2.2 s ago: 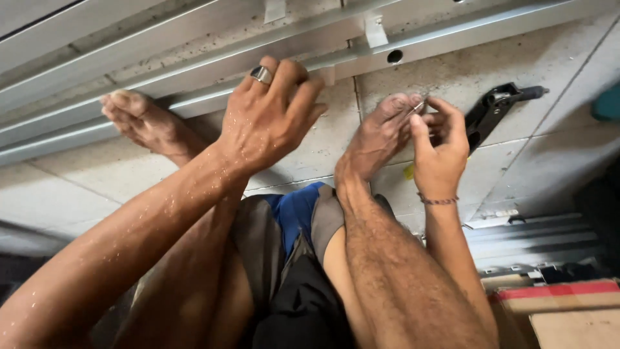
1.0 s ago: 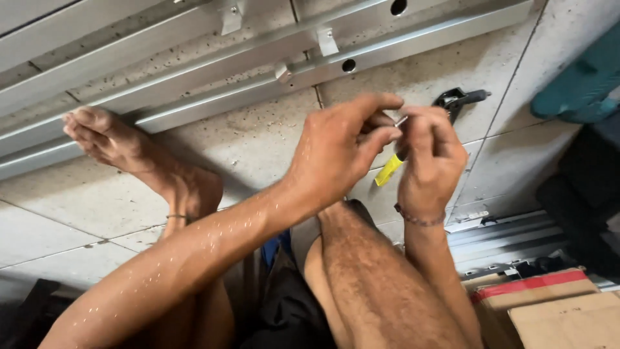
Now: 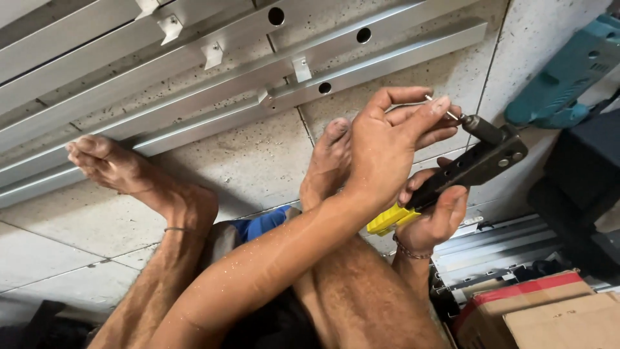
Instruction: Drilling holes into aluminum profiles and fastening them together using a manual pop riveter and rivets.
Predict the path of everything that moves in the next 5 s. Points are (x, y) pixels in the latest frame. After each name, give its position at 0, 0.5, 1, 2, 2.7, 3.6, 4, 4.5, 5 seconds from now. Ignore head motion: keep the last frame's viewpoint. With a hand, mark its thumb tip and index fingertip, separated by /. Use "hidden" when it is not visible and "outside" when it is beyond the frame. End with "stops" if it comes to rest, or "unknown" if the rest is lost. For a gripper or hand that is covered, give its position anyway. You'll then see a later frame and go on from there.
black pop riveter with yellow grips: (460, 174) (456, 170) (449, 146) (387, 203) (374, 195) (360, 181) (330, 165) (305, 159) (294, 153)
small silver pop rivet: (441, 107) (421, 98) (438, 78) (359, 142) (341, 139) (322, 129) (286, 124) (264, 122) (258, 120)
small aluminum angle bracket: (264, 98) (264, 98) (264, 98) (275, 92) (257, 127) (280, 129) (271, 125) (269, 123) (265, 125)
left hand: (443, 103)/(428, 96) (422, 97)/(409, 92) (415, 107)/(416, 79) (248, 126)/(255, 109) (225, 125)/(231, 107) (256, 125)/(251, 125) (245, 120)/(237, 130) (234, 126)/(230, 134) (213, 127)/(215, 129)
right hand: (459, 189)/(441, 162) (450, 187)/(438, 156) (418, 181)/(423, 173) (359, 216)/(361, 195) (347, 209)/(348, 190) (338, 196)/(337, 181) (319, 190)/(332, 163) (301, 190)/(322, 181) (289, 187)/(316, 189)

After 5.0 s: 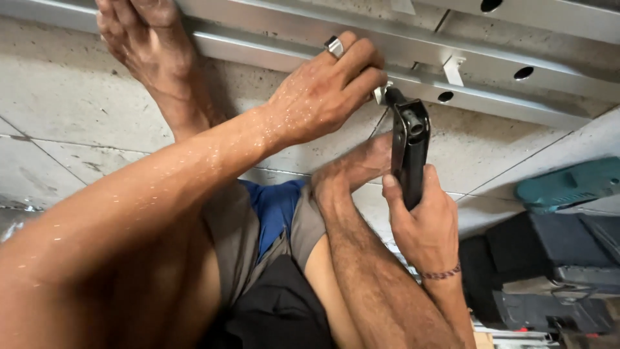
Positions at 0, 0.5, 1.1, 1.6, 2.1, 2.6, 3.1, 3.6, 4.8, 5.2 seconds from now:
black pop riveter with yellow grips: (410, 145) (415, 137) (414, 142) (408, 150) (437, 165) (425, 152) (410, 154) (412, 159) (413, 155) (582, 223)
small silver pop rivet: (388, 86) (374, 74) (375, 76) (383, 68) (378, 63) hidden hidden hidden hidden hidden
small aluminum angle bracket: (382, 93) (376, 80) (376, 80) (376, 80) (376, 80) (376, 80) (376, 80) (386, 80) stops
left hand: (373, 74)/(373, 77) (430, 132)/(388, 122) (416, 129)/(391, 130) (417, 131)/(414, 112) (443, 109)/(421, 109) (432, 110)/(417, 113) (424, 118)/(409, 111) (366, 73)/(368, 63) (461, 200)/(435, 152) outside
right hand: (387, 179)/(410, 192) (385, 189)/(410, 166) (385, 199)/(407, 206) (395, 196)/(413, 177) (445, 218)/(487, 166) (437, 195)/(460, 187) (394, 192)/(414, 196) (391, 189)/(400, 193) (392, 181)/(403, 176) (483, 266)/(473, 264)

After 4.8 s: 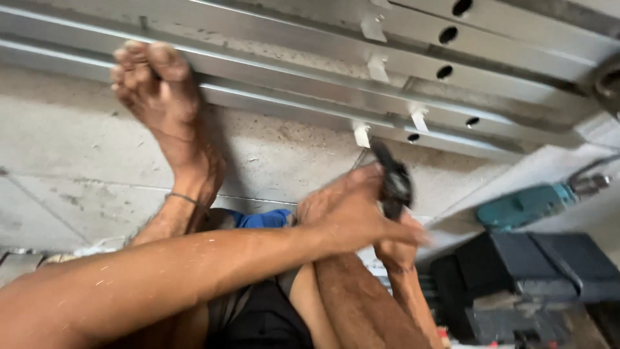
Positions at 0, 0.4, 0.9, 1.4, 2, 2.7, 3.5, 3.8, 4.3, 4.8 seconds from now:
black pop riveter with yellow grips: (393, 192) (532, 254) (400, 230) (398, 225) stops
teal electric drill: (528, 206) (528, 206) (528, 206) (528, 206) outside outside outside (521, 283) (490, 193) (460, 184)
aluminum profile with bracket: (291, 41) (291, 41) (291, 41) (291, 41) (319, 70) (338, 87) (127, 17) stops
aluminum profile with bracket: (300, 7) (300, 7) (300, 7) (300, 7) (325, 56) (343, 68) outside stops
aluminum profile with bracket: (504, 19) (504, 19) (504, 19) (504, 19) (345, 74) (351, 56) outside stops
aluminum profile with bracket: outside outside outside outside (350, 48) (358, 31) outside stops
left hand: (437, 238)/(414, 197) outside/(570, 263) (365, 182)/(375, 158) (344, 144)/(371, 80) (332, 183)/(366, 53) (312, 93)/(361, 39) (349, 31)/outside (339, 5)/outside outside outside
right hand: (377, 215)/(386, 211) (454, 288)/(446, 286) (385, 251)/(391, 253) (484, 236)/(574, 250) outside unknown

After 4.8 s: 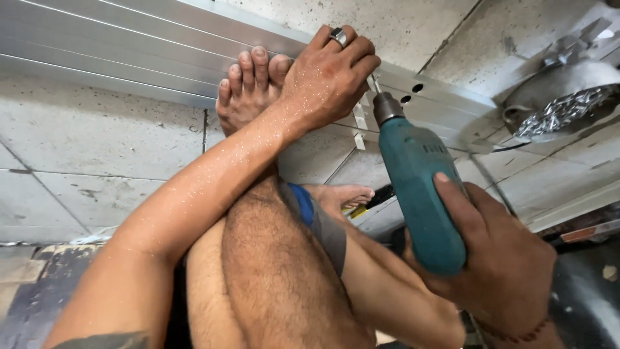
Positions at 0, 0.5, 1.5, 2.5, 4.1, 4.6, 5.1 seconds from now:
teal electric drill: (421, 189) (411, 187) (416, 233) (393, 201) (425, 248) (430, 232) (436, 215)
aluminum profile with bracket: (214, 22) (213, 19) (254, 25) (404, 61) (404, 61) hidden hidden
left hand: (367, 64)/(372, 59) (364, 58)/(369, 54) (359, 57)/(372, 54) (352, 76)/(353, 79) unknown
right hand: (411, 238)/(443, 174) (413, 234)/(418, 174) (412, 322)/(432, 239) (373, 249)/(396, 199) (421, 308)/(449, 245) unknown

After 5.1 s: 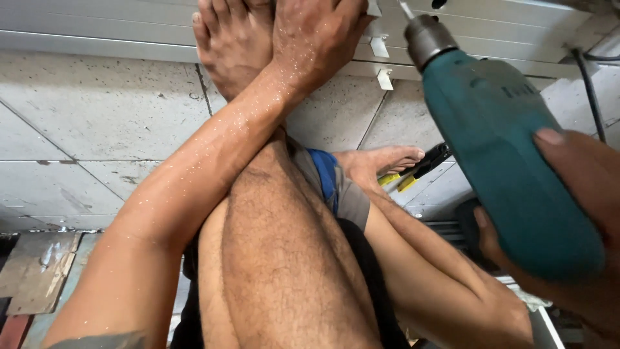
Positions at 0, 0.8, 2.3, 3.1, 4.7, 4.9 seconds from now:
teal electric drill: (504, 155) (486, 108) hidden (454, 141) (463, 131) (470, 132)
left hand: (367, 13)/(352, 1) outside (352, 23)/(333, 20) (360, 13)/(336, 15) outside outside
right hand: (491, 224)/(553, 138) (479, 176)/(523, 71) unknown

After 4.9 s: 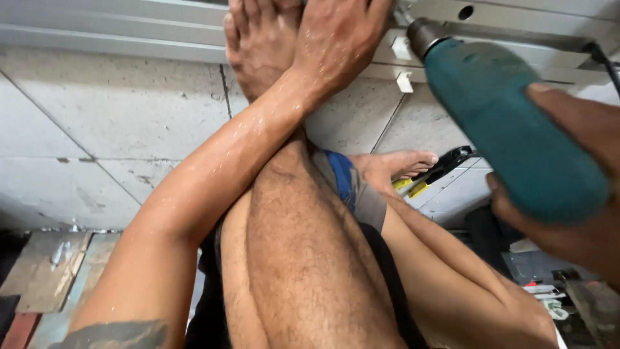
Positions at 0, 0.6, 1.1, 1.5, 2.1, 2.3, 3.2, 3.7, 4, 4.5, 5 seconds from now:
teal electric drill: (509, 126) (472, 130) (459, 119) (456, 109) (456, 109) (452, 99) (484, 184) (475, 183) (482, 188) (469, 164) (479, 149)
aluminum profile with bracket: (213, 14) (213, 14) (213, 14) (213, 14) (213, 14) (213, 14) (213, 14) (213, 14) (211, 10) (206, 1) (208, 7)
aluminum profile with bracket: (441, 9) (433, 4) (438, 1) outside outside outside (443, 0) stops
left hand: outside outside outside outside outside outside (358, 17)/(356, 10) (400, 27)/(394, 27) (408, 27)/(398, 33) (402, 14)/(400, 16) outside
right hand: (502, 185)/(540, 87) (452, 213)/(496, 95) (440, 184)/(449, 111) (433, 164)/(444, 101) (425, 162)/(447, 96) (404, 166)/(448, 84) (485, 239)/(476, 184) (454, 238)/(494, 179) (463, 238)/(471, 190) (452, 228)/(493, 154) (458, 211)/(498, 140)

